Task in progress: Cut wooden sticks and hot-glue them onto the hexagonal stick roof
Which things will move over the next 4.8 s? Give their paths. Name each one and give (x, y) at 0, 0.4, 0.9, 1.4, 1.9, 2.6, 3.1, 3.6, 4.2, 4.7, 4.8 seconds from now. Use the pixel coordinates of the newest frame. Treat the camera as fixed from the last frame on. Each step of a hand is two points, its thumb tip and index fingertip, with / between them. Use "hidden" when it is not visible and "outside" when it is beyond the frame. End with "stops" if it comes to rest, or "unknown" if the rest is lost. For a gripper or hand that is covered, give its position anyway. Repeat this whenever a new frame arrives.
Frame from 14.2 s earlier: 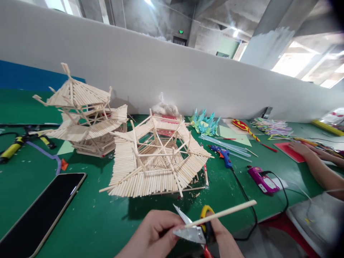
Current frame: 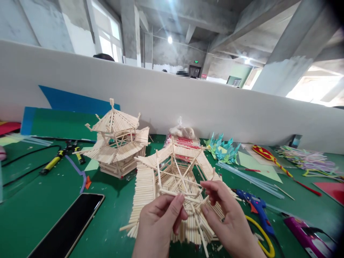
wooden stick: (181, 196) (180, 193) (179, 192) (179, 192) (179, 189) stops
left hand: (185, 195)/(186, 209) (185, 193)/(185, 210) (184, 190)/(184, 208) (185, 191)/(184, 205) (184, 189)/(182, 206) (184, 187)/(184, 204) (184, 186)/(183, 209) (184, 187)/(184, 203) (184, 188)/(184, 205) (162, 200)/(167, 184) (161, 194)/(165, 178)
right hand: (207, 206)/(202, 185) (205, 204)/(198, 188) (204, 204)/(198, 190) (199, 200)/(195, 189) (199, 197)/(195, 193) (199, 196)/(195, 193) (199, 195)/(194, 193) (199, 197)/(195, 193) (196, 193)/(193, 187) (196, 196)/(195, 186) (196, 196)/(195, 187)

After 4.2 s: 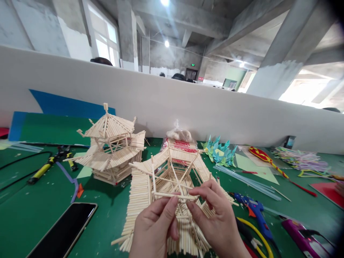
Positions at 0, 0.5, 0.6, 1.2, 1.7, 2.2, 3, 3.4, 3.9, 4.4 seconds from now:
wooden stick: (175, 196) (175, 196) (174, 196) (170, 195) (162, 195) (172, 196) (192, 194) (193, 195) (193, 195) (179, 195)
left hand: (180, 197)/(180, 214) (156, 211)/(161, 193) (155, 204)/(160, 187) (156, 197)/(159, 196) (157, 198)/(154, 206) (156, 199)/(156, 196) (188, 200)/(194, 194) (188, 199)/(195, 196) (183, 198)/(193, 195) (162, 198)/(169, 184)
right hand: (192, 201)/(189, 194) (193, 204)/(191, 194) (192, 205)/(191, 195) (173, 201)/(169, 192) (167, 196)/(167, 201) (176, 203)/(171, 183) (196, 203)/(191, 197) (196, 201)/(190, 201) (197, 200)/(190, 200) (198, 206)/(195, 190)

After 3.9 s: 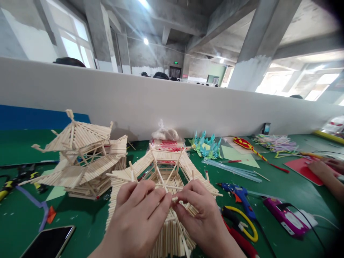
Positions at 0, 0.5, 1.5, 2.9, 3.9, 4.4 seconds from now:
wooden stick: (173, 199) (158, 201) (161, 201) (173, 198) (171, 197) (151, 205)
left hand: (161, 204)/(173, 199) (137, 209)/(143, 193) (145, 209)/(155, 199) (162, 218)/(174, 201) (160, 221)/(171, 204) (130, 216)/(132, 198)
right hand: (178, 203)/(171, 204) (180, 208)/(176, 192) (178, 207)/(174, 194) (177, 201)/(171, 200) (177, 206)/(172, 197) (165, 211)/(159, 196)

